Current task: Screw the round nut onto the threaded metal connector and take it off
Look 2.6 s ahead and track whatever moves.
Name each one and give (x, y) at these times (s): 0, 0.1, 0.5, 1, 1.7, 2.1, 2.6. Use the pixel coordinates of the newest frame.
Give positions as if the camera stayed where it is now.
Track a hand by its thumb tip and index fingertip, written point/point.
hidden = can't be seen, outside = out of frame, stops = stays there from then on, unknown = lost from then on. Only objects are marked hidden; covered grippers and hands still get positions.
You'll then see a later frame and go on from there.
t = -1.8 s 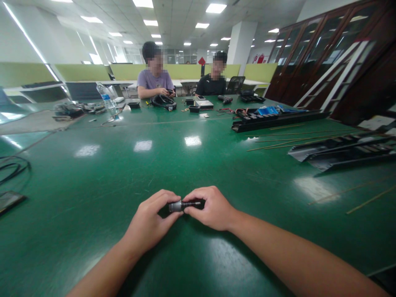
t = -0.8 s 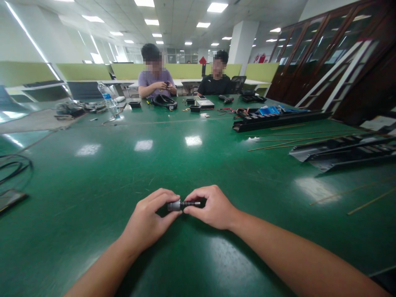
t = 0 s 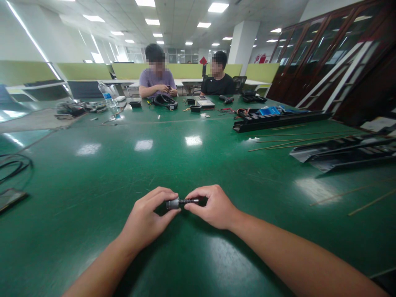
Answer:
threaded metal connector: (174, 204) (174, 203) (173, 202) (172, 201) (170, 199) stops
small round nut: (185, 201) (185, 201) (186, 200) (187, 198) (188, 196) stops
left hand: (177, 208)/(178, 199) (177, 207)/(178, 198) (176, 207)/(177, 198) (174, 206)/(175, 196) (173, 204)/(174, 194) stops
right hand: (187, 206)/(184, 204) (188, 206)/(184, 204) (188, 205)/(186, 202) (190, 203)/(186, 199) (190, 201)/(187, 198) stops

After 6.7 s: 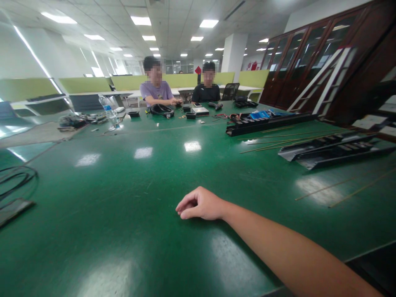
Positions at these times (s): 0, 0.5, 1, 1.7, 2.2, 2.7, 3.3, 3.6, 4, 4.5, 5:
right hand: (181, 219)/(175, 212) (182, 211)/(177, 204) (187, 207)/(179, 192) (184, 210)/(180, 201) (184, 208)/(179, 203) (180, 208)/(177, 205) (180, 209)/(176, 205) (180, 208)/(177, 205) (181, 209)/(177, 206) stops

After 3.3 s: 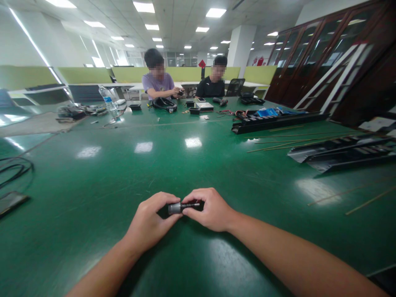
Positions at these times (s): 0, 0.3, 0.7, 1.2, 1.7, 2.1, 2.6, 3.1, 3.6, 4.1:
threaded metal connector: (176, 208) (176, 208) (175, 208) (176, 208) (175, 207) (174, 207) (172, 205) (170, 203) (168, 201) (167, 200)
small round nut: (183, 206) (183, 207) (183, 207) (183, 207) (183, 205) (184, 205) (185, 203) (185, 200) (188, 198) (189, 198)
left hand: (179, 213)/(179, 203) (179, 213)/(179, 203) (179, 212)/(179, 203) (178, 212)/(179, 203) (177, 211)/(178, 202) (177, 210)/(177, 201) (174, 209)/(175, 200) (173, 208)/(173, 197) (171, 205)/(171, 195) (170, 204)/(170, 195)
right hand: (185, 212)/(181, 207) (185, 211)/(181, 207) (186, 212)/(182, 208) (185, 212)/(184, 208) (186, 211)/(185, 208) (186, 210)/(185, 207) (187, 208)/(185, 205) (187, 206)/(187, 203) (189, 204)/(188, 200) (189, 203)/(188, 199)

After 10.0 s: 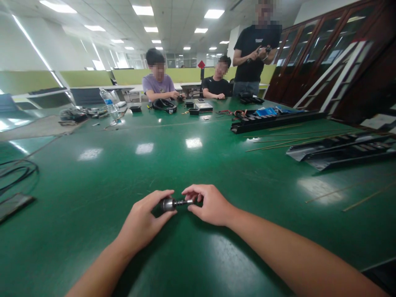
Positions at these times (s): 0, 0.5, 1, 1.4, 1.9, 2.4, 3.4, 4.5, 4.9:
left hand: (173, 211)/(175, 196) (176, 212)/(175, 201) (178, 213)/(178, 201) (177, 213)/(178, 202) (178, 213)/(179, 203) (178, 213)/(179, 203) (177, 212)/(178, 202) stops
right hand: (191, 209)/(181, 197) (187, 212)/(181, 200) (187, 210)/(182, 206) stops

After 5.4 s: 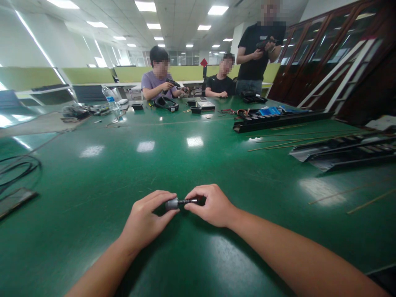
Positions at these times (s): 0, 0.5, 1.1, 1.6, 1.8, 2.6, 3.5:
threaded metal connector: (174, 203) (173, 202) (171, 201) (170, 200) (170, 200) (168, 199) (167, 198)
small round nut: (185, 202) (185, 200) (186, 199) (186, 198) (187, 198) (188, 196) (190, 195)
left hand: (176, 208)/(177, 197) (175, 207)/(176, 196) (174, 206)/(174, 195) (172, 206)/(173, 193) stops

